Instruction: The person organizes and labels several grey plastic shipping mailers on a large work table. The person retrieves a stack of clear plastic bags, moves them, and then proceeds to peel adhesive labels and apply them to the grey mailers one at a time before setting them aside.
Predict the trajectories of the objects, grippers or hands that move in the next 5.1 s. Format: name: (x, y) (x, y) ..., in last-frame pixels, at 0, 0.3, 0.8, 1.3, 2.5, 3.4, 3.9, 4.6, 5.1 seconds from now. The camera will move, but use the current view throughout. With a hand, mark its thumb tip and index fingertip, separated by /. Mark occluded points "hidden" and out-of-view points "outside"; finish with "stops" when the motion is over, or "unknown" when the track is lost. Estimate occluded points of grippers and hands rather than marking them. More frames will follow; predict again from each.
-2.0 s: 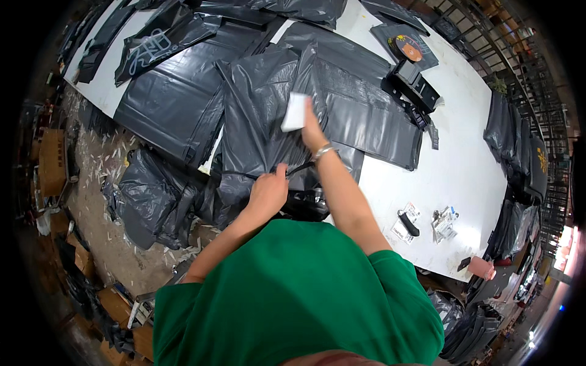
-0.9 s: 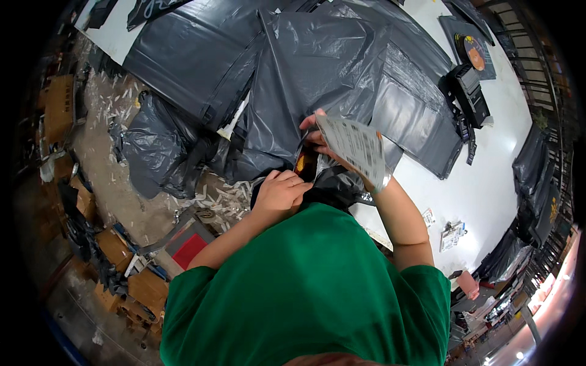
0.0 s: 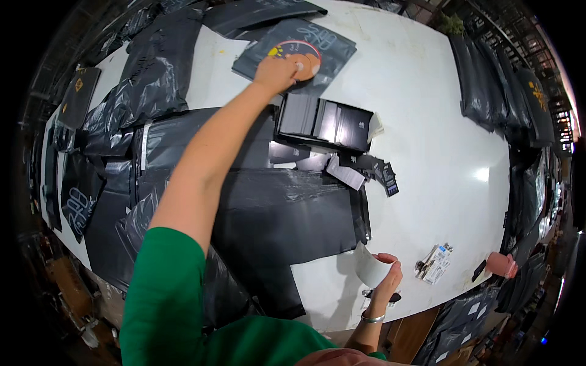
grey plastic mailer: (197, 265) (197, 265) (197, 265) (197, 255) (191, 241) (193, 244) (192, 251) (196, 253) (194, 255)
white shipping label: (371, 267) (382, 239) (152, 338) outside (159, 342) (162, 338) (171, 347) (177, 348) (187, 339)
round cork-backed coaster: (299, 66) (266, 83) (190, 275) outside (192, 347) hidden hidden hidden hidden
left hand: (292, 78)/(295, 69) (267, 70)/(262, 70) (193, 242)/(195, 233) (207, 363)/(211, 365) (189, 316)/(186, 313) (196, 309)/(197, 301) (202, 321)/(198, 314) (190, 307)/(186, 307) (220, 322)/(220, 312)
right hand: (399, 261)/(381, 256) (409, 250)/(387, 233) outside/(178, 352) (242, 338)/(238, 326) (224, 326)/(213, 313) (229, 324)/(227, 318) (230, 318)/(226, 311) (228, 294)/(234, 293) (226, 289)/(230, 286)

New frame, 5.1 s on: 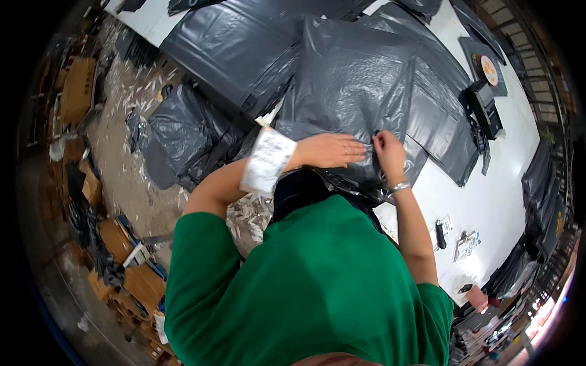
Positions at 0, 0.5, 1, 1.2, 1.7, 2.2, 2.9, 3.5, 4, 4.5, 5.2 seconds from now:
grey plastic mailer: (350, 96) (349, 90) (345, 96) (345, 96) (345, 96) (350, 99) (349, 105) (351, 107) (352, 104) (410, 69) (423, 334)
white shipping label: (268, 162) (272, 162) (349, 136) (352, 137) (345, 135) (347, 138) (372, 148) (370, 148) (370, 150) (379, 140) hidden
left hand: (346, 161)/(358, 151) (324, 157)/(337, 141) (322, 154)/(323, 124) (355, 167)/(359, 138) (340, 139)/(347, 119) (311, 102)/(293, 87) (316, 131)/(303, 123) (316, 131)/(304, 123) (310, 111)/(296, 111) (423, 90)/(422, 59) (370, 123)/(375, 115)
right hand: (374, 138)/(379, 138) (312, 137)/(311, 131) (367, 151)/(365, 150) (369, 152)/(367, 150) (347, 148)/(356, 125) (377, 184)/(392, 174) (414, 155)/(414, 153) (414, 155)/(412, 152) (413, 156)/(414, 155) (369, 168)/(364, 152) (444, 189)/(443, 182)

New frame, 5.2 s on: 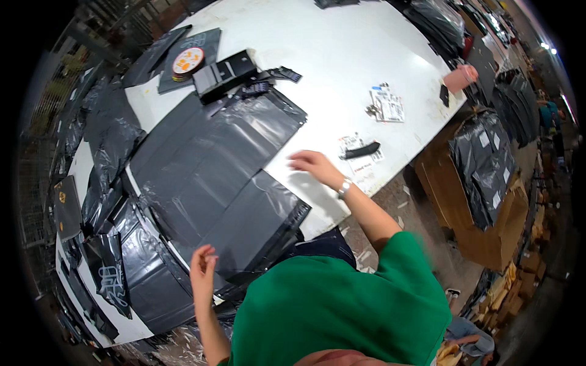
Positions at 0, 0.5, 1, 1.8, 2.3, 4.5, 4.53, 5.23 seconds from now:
black utility knife: (361, 151) (354, 153) (380, 146) (363, 148) (363, 158) hidden hidden (364, 149)
stack of white shipping labels: (363, 167) (363, 167) (363, 167) (356, 176) (323, 185) (261, 348) (262, 348) outside
grey plastic mailer: hidden hidden hidden hidden hidden (233, 325) (234, 327) outside
empty grey plastic bag: hidden hidden hidden hidden hidden (262, 298) (262, 298) (245, 337)
left hand: (211, 257)/(207, 246) (302, 230)/(302, 220) (346, 187)/(352, 171) (341, 186)/(348, 169) (315, 199)/(315, 194) (264, 341)/(265, 336) (265, 340)/(266, 336) outside
right hand: (295, 163)/(289, 161) (367, 155)/(364, 146) (374, 156)/(374, 156) (359, 165)/(364, 158) (358, 172)/(365, 165) (231, 292)/(232, 292) (232, 294)/(234, 294) (261, 342)/(258, 341)

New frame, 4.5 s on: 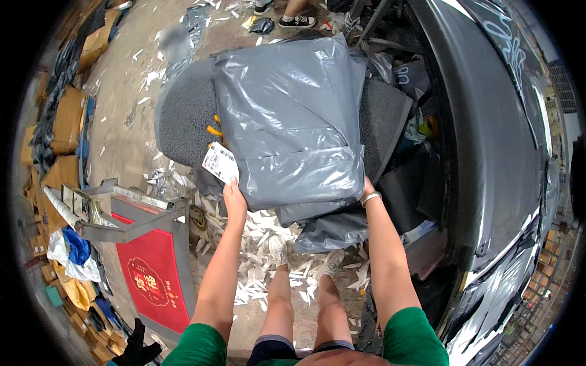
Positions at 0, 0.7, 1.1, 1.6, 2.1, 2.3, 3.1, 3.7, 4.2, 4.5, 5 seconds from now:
stack of white shipping labels: (220, 163) hidden hidden hidden (398, 288) (278, 260) hidden hidden hidden hidden hidden
grey plastic mailer: (288, 124) outside hidden hidden (498, 314) stops
empty grey plastic bag: (316, 210) (351, 242) hidden (440, 340) (460, 325) (460, 325) (460, 325) (460, 325) (460, 325) (460, 325) hidden
grey mailer with logo: (331, 233) (331, 233) (331, 233) (331, 233) (331, 233) (331, 233) (322, 256) (327, 323) (336, 335) (322, 349) outside
grey plastic mailer: hidden hidden hidden hidden (329, 202) (329, 202) (329, 207) (335, 220) (326, 214) (323, 272) (240, 317)
left hand: (232, 173)/(237, 173) (90, 348)/(81, 315) unknown
right hand: (351, 169)/(347, 168) (330, 290)/(345, 293) unknown

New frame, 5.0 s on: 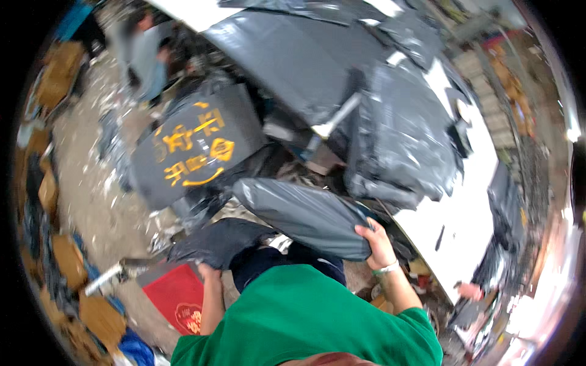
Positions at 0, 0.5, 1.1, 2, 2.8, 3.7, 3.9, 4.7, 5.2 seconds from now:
stack of white shipping labels: hidden hidden hidden (465, 132) (453, 108) (449, 110) (425, 94) (447, 157) (432, 186)
grey mailer with logo: (307, 218) (438, 135) (411, 136) (390, 198) hidden hidden hidden hidden hidden
grey plastic mailer: (220, 242) (217, 238) (260, 8) (432, 150) (424, 147) (435, 148) (428, 138) (426, 125) (426, 125)
left hand: (197, 250)/(206, 239) (186, 255)/(191, 245) outside (460, 135)/(444, 130) (450, 117)/(433, 111) (442, 119)/(429, 116) (425, 109)/(418, 113) (446, 173)/(441, 136) (432, 201)/(430, 197)
right hand: (359, 229)/(356, 221) (513, 125)/(505, 116) (442, 146)/(443, 132) (421, 222)/(424, 218) (372, 243)/(386, 243) (474, 199)/(467, 182) (464, 200)/(462, 182) (453, 197)/(445, 198) (459, 202)/(455, 193)

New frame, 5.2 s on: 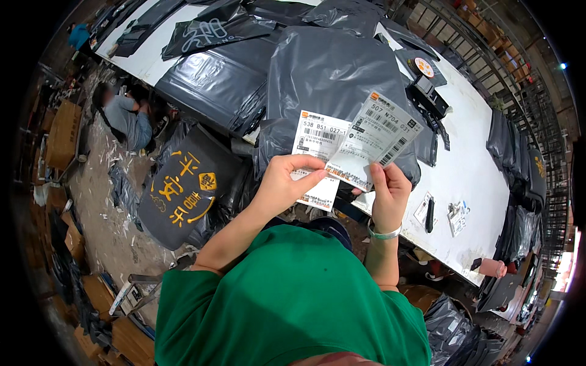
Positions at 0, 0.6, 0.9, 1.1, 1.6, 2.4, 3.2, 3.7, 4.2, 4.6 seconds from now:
stack of white shipping labels: (318, 157) (308, 139) (327, 127) (325, 133) (323, 143) (308, 158) (203, 251) (242, 128) (304, 79) (483, 17)
white shipping label: (374, 140) (335, 147) (363, 157) (396, 138) (383, 135) (361, 134) (372, 115) (383, 130) (368, 127) (466, 94)
grey plastic mailer: (334, 96) (334, 96) (334, 96) (334, 96) (334, 96) (334, 96) (334, 96) (340, 109) (335, 110) (441, 50)
left hand: (322, 175)/(324, 171) (318, 150)/(323, 145) (333, 139)/(336, 134) (336, 155)/(338, 146) (331, 170)/(334, 161) (317, 177)/(316, 174) (198, 236)/(200, 237) (234, 137)/(238, 118) (303, 73)/(303, 72) (485, 25)/(474, 11)
right hand: (373, 166)/(368, 156) (344, 158)/(345, 139) (369, 152)/(369, 129) (395, 139)/(398, 118) (371, 150)/(389, 121) (333, 185)/(342, 155) (376, 143)/(373, 134) (393, 172)/(408, 149) (396, 178)/(381, 170) (426, 135)/(424, 127)

